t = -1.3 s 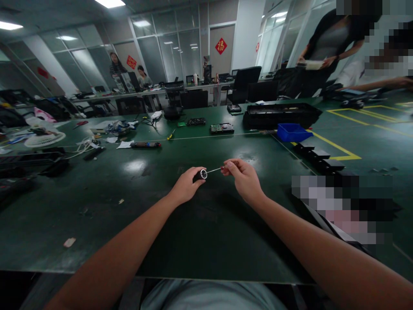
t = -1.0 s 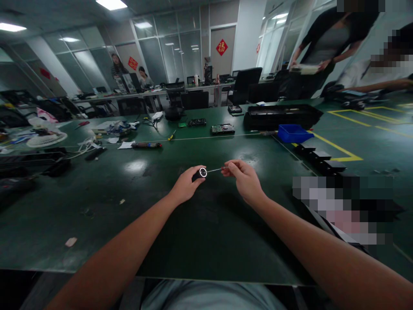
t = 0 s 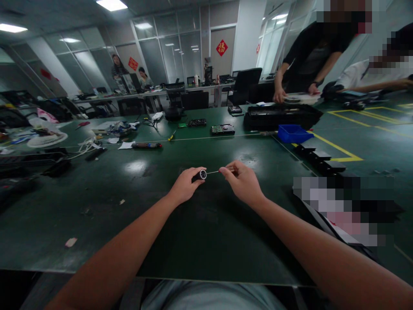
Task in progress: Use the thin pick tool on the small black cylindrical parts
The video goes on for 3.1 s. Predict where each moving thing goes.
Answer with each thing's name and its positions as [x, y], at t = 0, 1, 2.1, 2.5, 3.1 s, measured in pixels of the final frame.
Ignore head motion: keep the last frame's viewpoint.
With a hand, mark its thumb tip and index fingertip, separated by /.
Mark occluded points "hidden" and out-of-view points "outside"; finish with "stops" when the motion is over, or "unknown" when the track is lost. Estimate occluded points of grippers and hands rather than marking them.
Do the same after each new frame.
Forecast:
black cylindrical part: [200, 176] [201, 176] [202, 177] [203, 179] [194, 166]
small round metal insert: [203, 175] [204, 176] [206, 177] [207, 179] [214, 183]
left hand: [203, 180]/[207, 169] [204, 181]/[208, 170] [203, 181]/[208, 171] [204, 183]/[209, 174] [200, 170]/[199, 162]
right hand: [221, 168]/[224, 173] [225, 166]/[219, 170] [233, 159]/[232, 166] stops

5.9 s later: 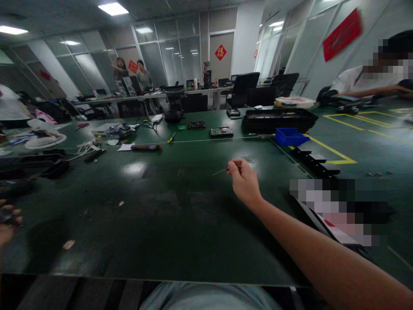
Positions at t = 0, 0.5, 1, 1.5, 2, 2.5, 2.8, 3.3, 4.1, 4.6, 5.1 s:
thin red-handled pick tool: [223, 171] [223, 171] [223, 172] [224, 174] [223, 173] [218, 174] [217, 177] [217, 177] [220, 175] [221, 174] [221, 177]
black cylindrical part: hidden hidden [37, 193] [152, 166] [202, 183] [200, 181] [199, 182] [199, 182] [201, 180] [202, 182] [205, 185]
right hand: [231, 163]/[228, 166] [230, 163]/[228, 166] [230, 163]/[227, 167] [228, 163]/[227, 170] [234, 162]/[230, 166] [223, 167]/[222, 171] [220, 170]/[221, 176] [222, 169]/[219, 172] [231, 160]/[228, 168] [229, 163]/[226, 168] [225, 168]/[224, 171]

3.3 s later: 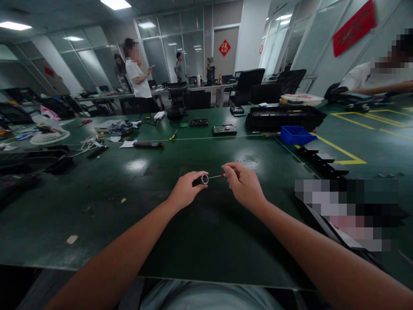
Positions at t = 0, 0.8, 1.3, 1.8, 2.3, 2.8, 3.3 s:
thin red-handled pick tool: [220, 176] [224, 174] [225, 172] [224, 176] [226, 175] [227, 173] [230, 168]
black cylindrical part: [201, 180] [204, 178] [205, 181] [208, 183] [209, 182] [207, 178] [206, 173]
small round metal insert: [205, 179] [208, 178] [208, 181] [212, 183] [214, 183] [220, 185] [220, 185]
left hand: [206, 185]/[209, 174] [208, 184]/[212, 172] [210, 187]/[213, 176] [212, 188]/[216, 178] [213, 188]/[216, 177] [211, 184]/[213, 174] [218, 176]/[213, 175]
right hand: [226, 167]/[222, 171] [235, 158]/[232, 166] [233, 161]/[230, 166] [229, 166]/[227, 169] [231, 165]/[229, 169] [232, 164]/[230, 167] [238, 160]/[236, 164]

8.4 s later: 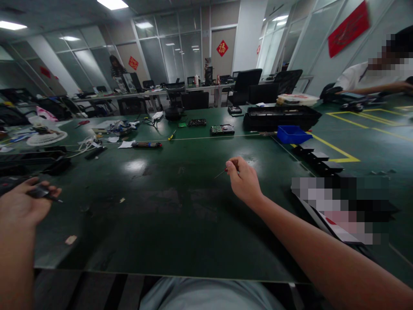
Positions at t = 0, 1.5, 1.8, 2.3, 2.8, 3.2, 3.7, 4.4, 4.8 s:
small round metal insert: hidden [207, 176] [208, 173] [208, 174] [206, 174] [207, 174] [208, 175] [209, 177] [216, 180]
right hand: [228, 162]/[227, 167] [229, 162]/[227, 164] [230, 161]/[228, 163] [222, 165]/[229, 174] [224, 170]/[219, 169] [226, 166]/[221, 162] [228, 162]/[227, 163] [234, 159]/[230, 164] [228, 163]/[228, 167]

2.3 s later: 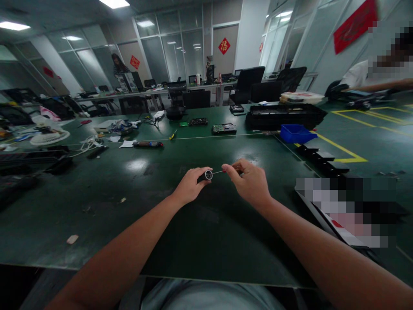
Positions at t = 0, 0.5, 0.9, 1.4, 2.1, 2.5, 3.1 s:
thin red-handled pick tool: [220, 172] [220, 172] [222, 172] [224, 169] [226, 170] [225, 172] [229, 168]
black cylindrical part: [206, 176] [205, 175] [206, 176] [206, 176] [206, 178] [207, 178] [200, 170]
small round metal insert: [209, 175] [207, 175] [208, 175] [209, 175] [210, 177] [217, 180] [217, 180]
left hand: [210, 181]/[213, 170] [209, 180]/[212, 169] [209, 181]/[213, 171] [210, 181]/[213, 170] [209, 183]/[213, 173] [210, 183]/[213, 174] [210, 171]/[206, 170]
right hand: [224, 166]/[231, 174] [225, 170]/[221, 170] [228, 167]/[223, 162] [230, 162]/[229, 163] [236, 159]/[232, 164] [230, 163]/[230, 167] [237, 159]/[234, 162]

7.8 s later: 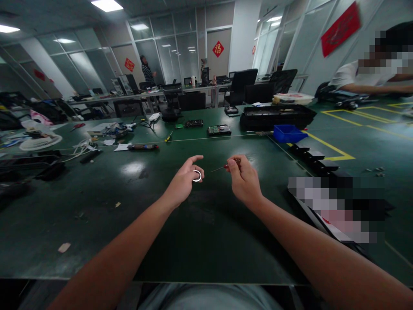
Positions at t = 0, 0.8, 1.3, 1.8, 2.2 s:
thin red-handled pick tool: [222, 167] [217, 171] [216, 170] [214, 174] [215, 174]
left hand: [199, 175]/[203, 158] [203, 182]/[205, 172] stops
right hand: [230, 161]/[227, 163] [224, 165]/[222, 166] [223, 165]/[221, 166] [219, 169]/[218, 170] [223, 167]/[217, 164]

